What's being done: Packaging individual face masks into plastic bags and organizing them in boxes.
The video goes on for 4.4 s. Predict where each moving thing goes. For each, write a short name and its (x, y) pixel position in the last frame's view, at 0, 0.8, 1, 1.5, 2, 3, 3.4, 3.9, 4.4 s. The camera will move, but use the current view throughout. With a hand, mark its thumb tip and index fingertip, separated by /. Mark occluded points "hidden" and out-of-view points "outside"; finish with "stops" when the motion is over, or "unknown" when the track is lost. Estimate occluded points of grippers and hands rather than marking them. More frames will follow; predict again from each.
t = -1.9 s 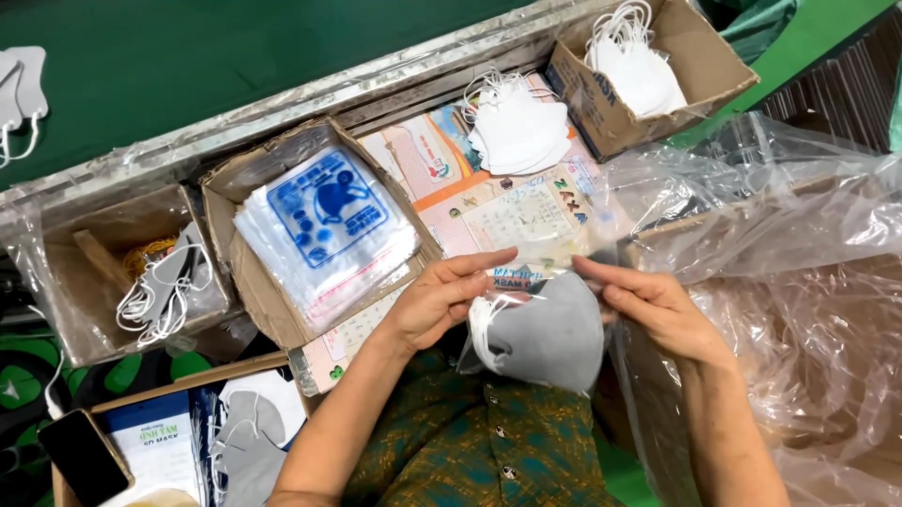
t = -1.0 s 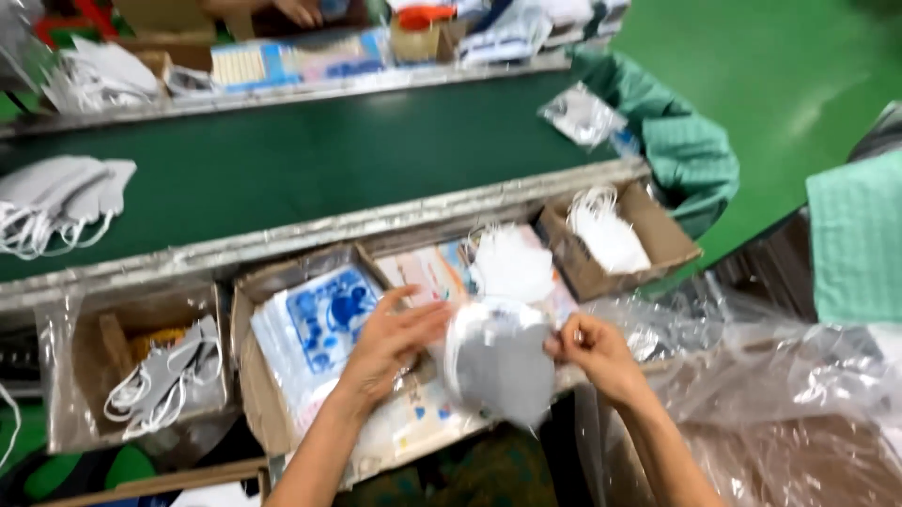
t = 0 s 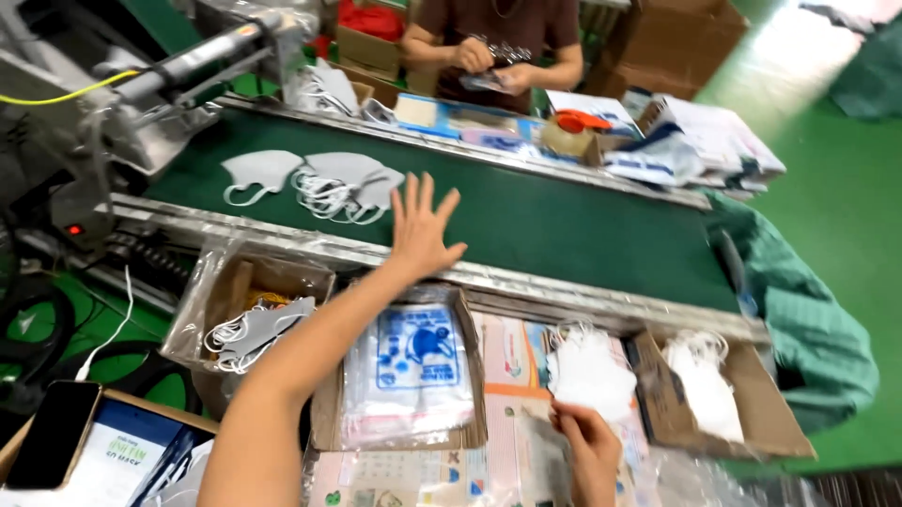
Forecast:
stack of grey face masks: (347, 184) (449, 297) (507, 475) outside outside outside (531, 468) (534, 469) (567, 439)
clear printed plastic bag: hidden hidden hidden hidden hidden (407, 358) (407, 358) (404, 352) (503, 394)
left hand: (460, 249)/(451, 192) (431, 298)/(429, 270) (476, 429)/(482, 378) (474, 470)/(476, 422) (527, 492)/(524, 465) outside/(542, 464) (466, 408)/(466, 390) (439, 369)/(434, 369) (494, 422)/(498, 387)
right hand: (565, 416)/(560, 406) (578, 449)/(596, 414) (560, 436)/(583, 372) (647, 492)/(674, 463) outside/(662, 461) outside/(536, 447) (512, 506)/(521, 480) (519, 504)/(530, 489) (538, 459)/(557, 440)

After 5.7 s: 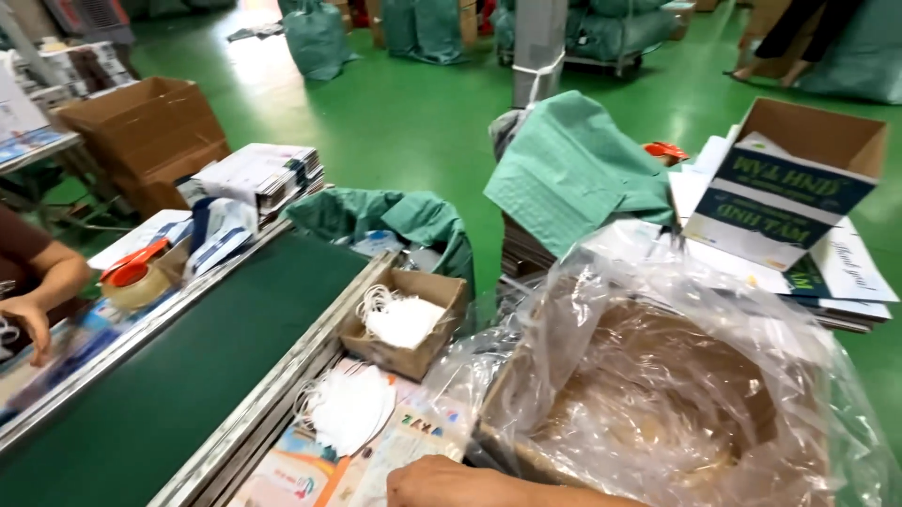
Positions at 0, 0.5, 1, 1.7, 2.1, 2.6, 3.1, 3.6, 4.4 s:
stack of grey face masks: hidden hidden outside outside outside outside outside outside (279, 302)
clear printed plastic bag: hidden hidden outside outside outside outside outside outside (280, 303)
right hand: outside/(402, 506) outside/(420, 504) (427, 481)/(419, 470) (395, 487)/(378, 471) (566, 346)/(570, 348) (539, 412)/(523, 373) (465, 484)/(438, 474) (424, 479)/(430, 487) (301, 453)/(291, 453)

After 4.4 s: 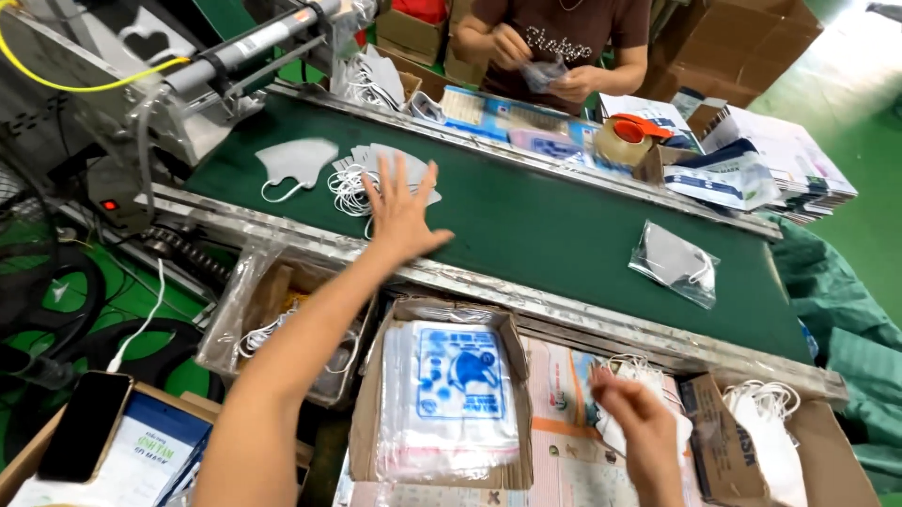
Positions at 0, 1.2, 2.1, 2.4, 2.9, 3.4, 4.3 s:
stack of grey face masks: (378, 177) outside outside outside outside outside outside
clear printed plastic bag: (448, 387) (448, 387) (448, 387) (448, 387) (448, 387) (452, 382) (515, 420)
left hand: (447, 235)/(432, 165) (525, 487)/(549, 457) outside/(581, 498) outside/(594, 488) outside (513, 462)/(514, 444) (555, 472)/(556, 462)
right hand: (613, 396)/(605, 383) outside outside outside outside/(599, 491) outside outside

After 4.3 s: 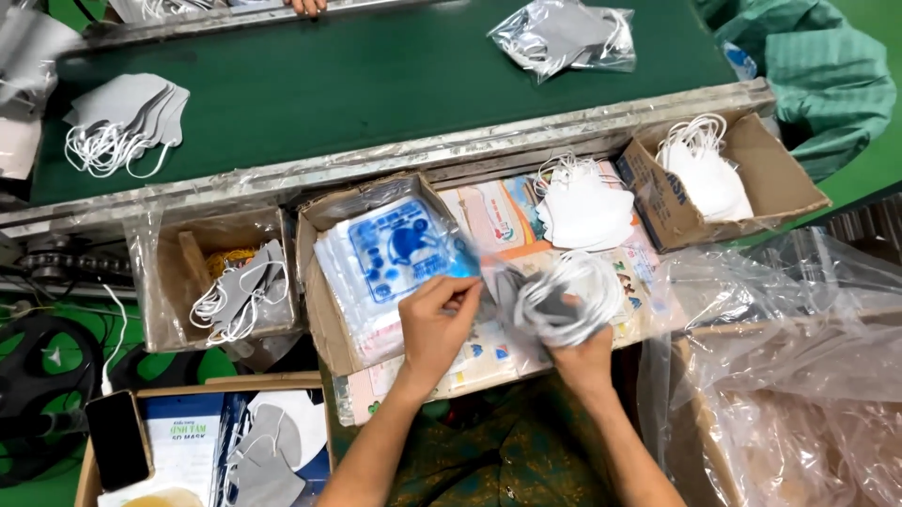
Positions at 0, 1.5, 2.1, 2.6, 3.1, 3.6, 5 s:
stack of grey face masks: (558, 300) (556, 338) (559, 369) (566, 397) (564, 417) (563, 361) (553, 383)
clear printed plastic bag: (458, 268) (562, 336) (562, 355) (569, 378) (567, 402) (566, 349) (553, 377)
left hand: (478, 288)/(475, 279) (560, 360)/(568, 331) (552, 352)/(565, 321) (555, 357)/(565, 299) (562, 390)/(584, 334) (548, 340)/(550, 286) (513, 327)/(487, 312)
right hand: (534, 325)/(546, 300) (572, 371)/(573, 340) (585, 369)/(582, 349) (608, 334)/(609, 315) (591, 334)/(603, 325) outside (602, 350)/(631, 358)

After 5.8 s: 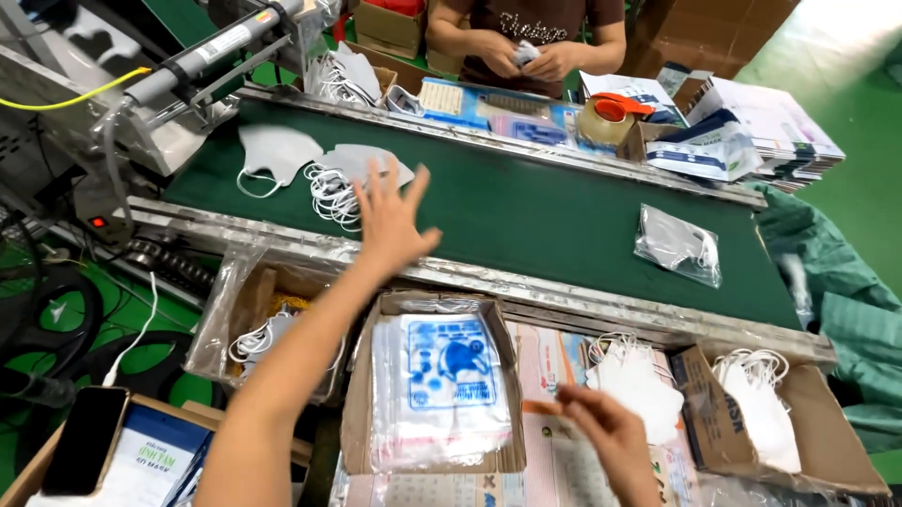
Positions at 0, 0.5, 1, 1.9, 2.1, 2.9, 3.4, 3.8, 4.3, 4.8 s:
stack of grey face masks: (355, 180) (423, 186) (594, 470) (585, 503) (575, 490) outside outside outside outside outside
clear printed plastic bag: (440, 380) (440, 380) (440, 380) (440, 380) (440, 380) (440, 380) (448, 369) (475, 391) outside outside
left hand: (435, 236)/(422, 170) (414, 205)/(416, 186) (558, 471)/(558, 412) outside/(566, 484) outside/(562, 471) outside (474, 403)/(475, 401) (531, 438)/(532, 432) outside/(603, 474) outside/(643, 501)
right hand: (575, 407)/(568, 388) (586, 441)/(580, 422) (621, 496)/(633, 428) outside/(710, 483) outside/(602, 477) outside/(577, 459) outside outside/(586, 501) outside outside

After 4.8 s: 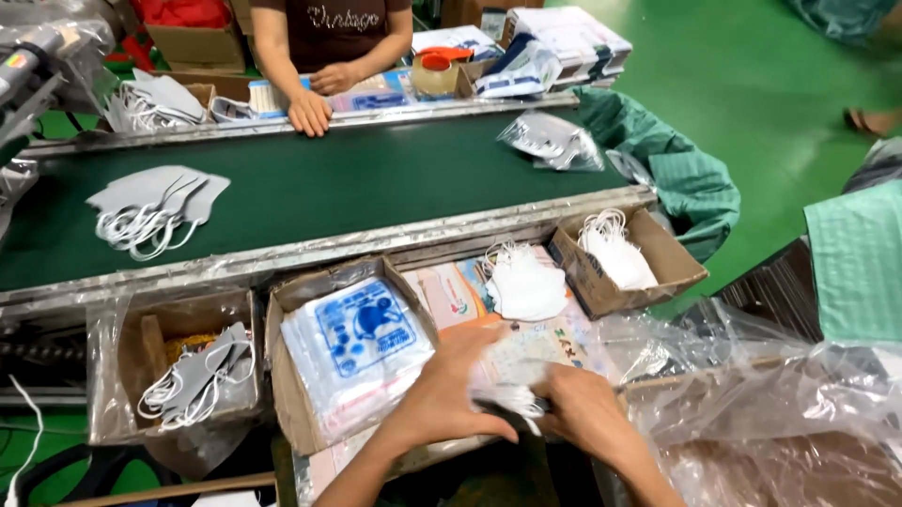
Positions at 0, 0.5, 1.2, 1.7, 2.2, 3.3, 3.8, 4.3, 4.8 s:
stack of grey face masks: (510, 394) (499, 394) (509, 418) (535, 451) (539, 405) (570, 446) (561, 454) (551, 473) (547, 471)
clear printed plastic bag: (510, 383) (499, 392) (514, 395) (543, 429) (546, 386) (572, 424) (561, 428) (550, 453) (543, 452)
left hand: (509, 421)/(500, 329) (505, 420)/(512, 387) (504, 403)/(508, 339) (532, 440)/(545, 368) (532, 393)/(518, 327) (521, 397)/(531, 346) (515, 405)/(540, 385) (494, 403)/(522, 387) (479, 383)/(484, 397)
right hand: (536, 416)/(541, 396) (520, 422)/(519, 402) (563, 356)/(562, 342) (575, 365)/(581, 359) (812, 463)/(822, 437) (644, 428)/(628, 398) (631, 429)/(610, 401) (626, 436)/(605, 408) (640, 429)/(630, 440)

